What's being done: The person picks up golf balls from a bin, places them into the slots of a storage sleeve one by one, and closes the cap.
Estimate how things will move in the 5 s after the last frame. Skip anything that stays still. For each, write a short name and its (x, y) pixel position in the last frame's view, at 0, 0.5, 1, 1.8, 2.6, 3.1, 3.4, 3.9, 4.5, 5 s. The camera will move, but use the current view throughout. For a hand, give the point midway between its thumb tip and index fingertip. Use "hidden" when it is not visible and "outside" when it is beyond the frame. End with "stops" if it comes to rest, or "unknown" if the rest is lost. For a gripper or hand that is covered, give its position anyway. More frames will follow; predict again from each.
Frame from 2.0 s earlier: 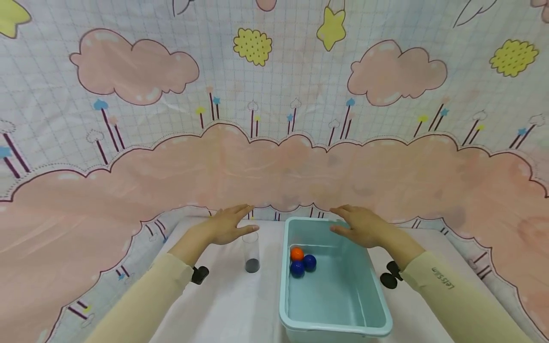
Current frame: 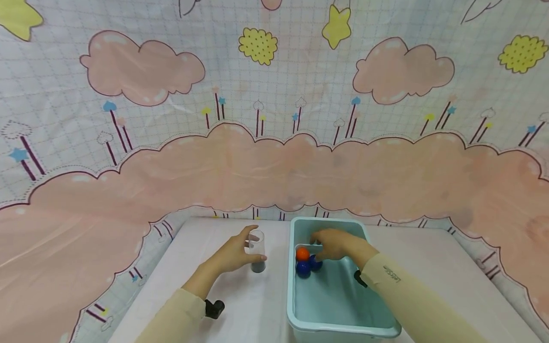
clear plastic storage sleeve: (256, 252) (256, 252) (257, 251) (258, 252) (256, 255) (257, 255) (256, 255) (267, 251) (277, 244) (276, 244)
blue golf ball: (316, 263) (316, 263) (316, 263) (315, 260) (316, 266) (317, 259) (317, 255) (312, 245) (306, 233) (299, 224)
left hand: (257, 241) (257, 254) (257, 255) (258, 257) (256, 259) (256, 259) (257, 258) (267, 254) (275, 246) (275, 244)
right hand: (307, 253) (308, 259) (308, 261) (309, 262) (309, 266) (309, 259) (307, 254) (303, 243) (296, 233) (291, 225)

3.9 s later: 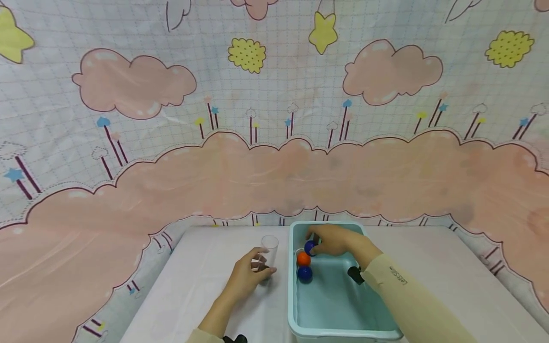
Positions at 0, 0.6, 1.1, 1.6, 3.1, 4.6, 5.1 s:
clear plastic storage sleeve: (267, 256) (276, 249) stops
blue golf ball: (311, 248) (304, 237) (297, 228) (289, 229) (285, 231) (268, 259) (268, 259)
left hand: (267, 259) (275, 251) stops
right hand: (303, 247) (295, 236) (290, 229) (281, 230) (278, 231) (282, 229) (287, 231)

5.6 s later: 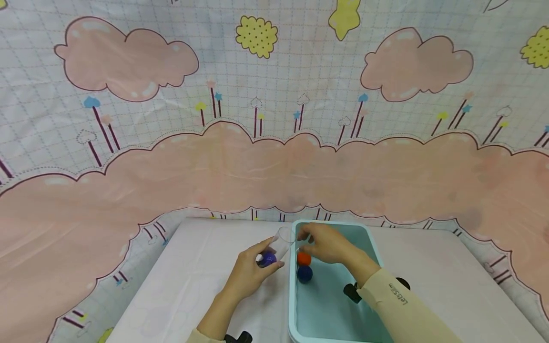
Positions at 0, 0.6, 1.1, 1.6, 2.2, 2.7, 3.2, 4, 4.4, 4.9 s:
blue golf ball: (305, 273) (305, 273) (305, 273) (305, 273) (302, 275) (303, 274) (303, 272) (304, 255) (304, 247) (305, 235)
right hand: (293, 246) (295, 259) (294, 270) (293, 272) (295, 275) (295, 277) (295, 274) (295, 256) (295, 248) (296, 235)

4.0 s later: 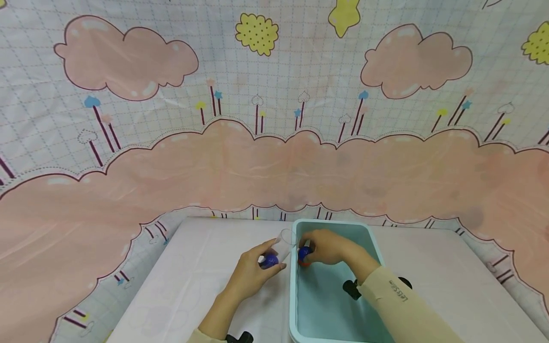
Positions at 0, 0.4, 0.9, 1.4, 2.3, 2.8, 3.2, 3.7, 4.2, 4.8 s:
blue golf ball: (305, 253) (305, 245) (306, 233) (305, 223) (297, 224) (294, 226) (292, 228) stops
right hand: (296, 255) (296, 247) (297, 234) (295, 222) (288, 223) (286, 226) (286, 229) stops

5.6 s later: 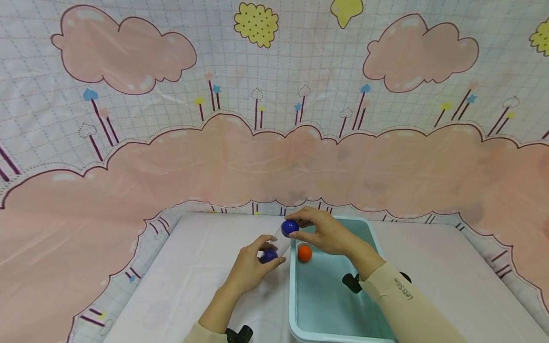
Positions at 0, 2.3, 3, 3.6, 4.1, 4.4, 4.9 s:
blue golf ball: (290, 229) (289, 229) (288, 230) (286, 231) (276, 246) stops

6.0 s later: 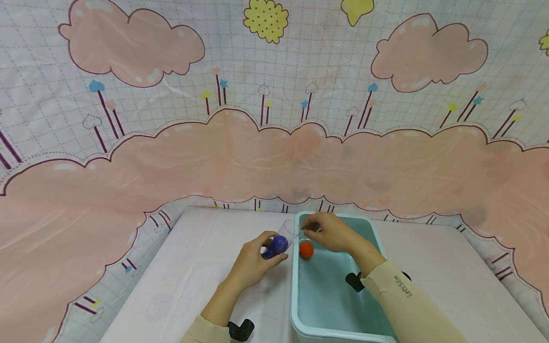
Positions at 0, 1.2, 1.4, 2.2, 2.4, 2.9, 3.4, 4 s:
right hand: (297, 232) (296, 241) (297, 243) (296, 255) (295, 255) (297, 254) (299, 257) (299, 260)

